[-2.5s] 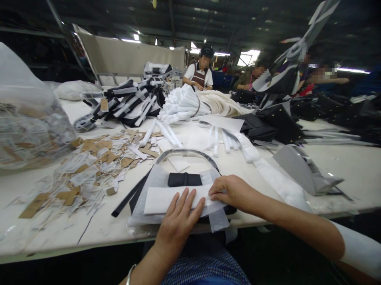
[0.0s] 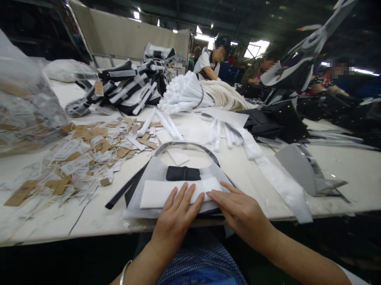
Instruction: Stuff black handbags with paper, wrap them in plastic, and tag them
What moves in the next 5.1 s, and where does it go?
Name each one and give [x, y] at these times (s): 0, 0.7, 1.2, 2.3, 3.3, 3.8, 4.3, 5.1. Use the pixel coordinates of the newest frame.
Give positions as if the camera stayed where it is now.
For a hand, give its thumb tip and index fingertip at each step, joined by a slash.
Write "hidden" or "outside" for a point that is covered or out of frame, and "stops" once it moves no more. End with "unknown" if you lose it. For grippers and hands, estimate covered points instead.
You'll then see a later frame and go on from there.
translucent white wrapping strip: [211, 186] [215, 191] [216, 193] [220, 244] [222, 242] [221, 247] [216, 207] [212, 200]
left hand: [193, 208]/[204, 195] [189, 211]/[206, 197] [203, 216]/[214, 202] [203, 216]/[215, 201] [205, 215]/[215, 203] [203, 216]/[214, 204] [204, 218]/[212, 207] [204, 214]/[209, 204]
right hand: [225, 201]/[206, 195] [224, 213]/[210, 204] [226, 218]/[214, 212] [223, 265]/[218, 259] [231, 273]/[215, 260] outside/[216, 276] [223, 215]/[209, 211] [207, 189]/[205, 181]

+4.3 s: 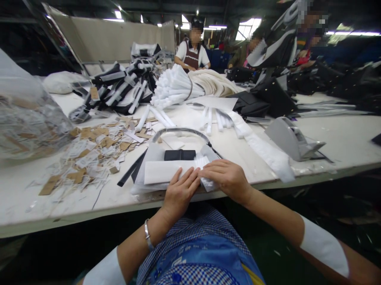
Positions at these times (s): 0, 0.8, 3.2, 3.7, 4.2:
right hand: [209, 177]/[198, 176] [199, 165]/[197, 159] unknown

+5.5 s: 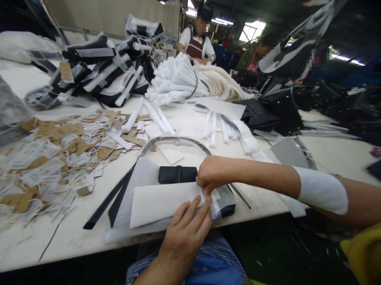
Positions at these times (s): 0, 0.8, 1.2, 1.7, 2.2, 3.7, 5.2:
black handbag with white foam padding: [171, 196] [171, 196] [171, 196] [171, 196] [171, 196] [171, 196] [181, 170]
translucent white wrapping strip: [210, 203] [210, 197] [210, 198] [210, 198] [210, 198] [210, 198] [211, 156]
piece of clear tape: [204, 194] [200, 183] [200, 174] [203, 181] [201, 177] hidden hidden
left hand: [207, 224]/[212, 212] [208, 222]/[212, 213] [208, 223]/[212, 213] [208, 227]/[214, 214] [208, 225]/[213, 213] [189, 231]/[202, 215] [166, 197]/[168, 181]
right hand: [206, 195]/[208, 188] [200, 189]/[203, 175] [199, 177]/[198, 169] [203, 192]/[190, 165] [199, 178]/[189, 169] [216, 214]/[204, 201] [215, 210]/[211, 193]

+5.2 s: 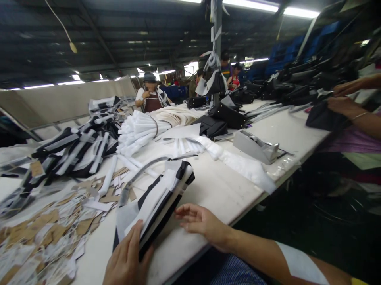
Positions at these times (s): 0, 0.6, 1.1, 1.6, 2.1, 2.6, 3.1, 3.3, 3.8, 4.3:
black handbag with white foam padding: [154, 206] [156, 206] [154, 205] [149, 191] [160, 202] [169, 219] stops
translucent white wrapping strip: [174, 180] [179, 182] [175, 182] [161, 166] [178, 181] [193, 209] [187, 209] stops
translucent white wrapping strip: hidden [228, 159] [237, 230] [190, 252] [182, 264] [180, 276] stops
left hand: [147, 240]/[140, 223] [147, 241]/[144, 223] [144, 240]/[140, 223] [133, 230]/[122, 214] [145, 239]/[144, 220] [152, 256]/[162, 236] [152, 260]/[163, 238] stops
right hand: [189, 227]/[181, 212] [225, 161]/[224, 163] [215, 192]/[209, 193] [172, 240]/[161, 217] [171, 212]/[168, 211] [168, 187]/[169, 188] [142, 195]/[148, 194] [139, 189]/[143, 188] [159, 185]/[145, 191] [162, 181]/[154, 185]

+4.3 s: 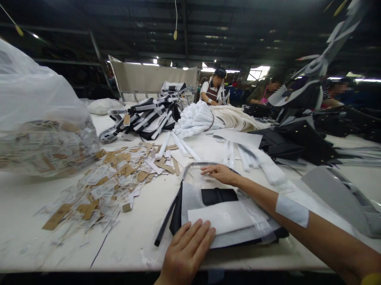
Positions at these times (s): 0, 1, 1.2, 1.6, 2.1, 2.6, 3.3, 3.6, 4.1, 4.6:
translucent white wrapping strip: [215, 275] [198, 177] [198, 175] [202, 182] [202, 207] [203, 211] [206, 217] [206, 216] [210, 233] [224, 274]
left hand: [203, 245]/[215, 231] [205, 245]/[216, 230] [208, 248]/[219, 233] [209, 249]/[220, 234] [209, 251]/[218, 233] [208, 253]/[215, 235] [204, 250]/[212, 232] [204, 252]/[213, 235] [204, 252]/[216, 239] [205, 252]/[216, 239]
right hand: [209, 175]/[201, 175] [197, 173]/[195, 171] [196, 169]/[193, 165] [198, 174]/[194, 169] [207, 221]/[201, 221] [213, 226]/[207, 224] [218, 251]/[208, 248] [221, 263]/[212, 261] [201, 199]/[196, 198] [239, 271]/[227, 256]

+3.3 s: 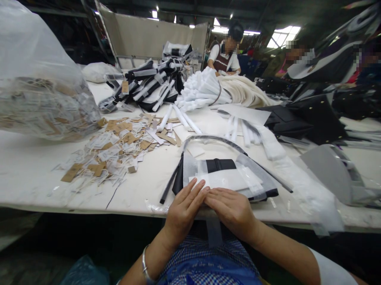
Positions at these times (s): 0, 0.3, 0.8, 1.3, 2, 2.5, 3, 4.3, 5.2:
translucent white wrapping strip: [204, 180] [203, 180] [206, 193] [214, 220] [207, 229] [203, 226] [204, 222] [205, 230] [207, 193]
right hand: [211, 203]/[203, 200] [213, 211]/[206, 209] [200, 166]/[195, 166] [227, 217]/[219, 206] [211, 229]/[201, 224] [205, 241]/[198, 238] [201, 164]/[200, 168] [212, 237]/[203, 232] [218, 193]/[203, 192]

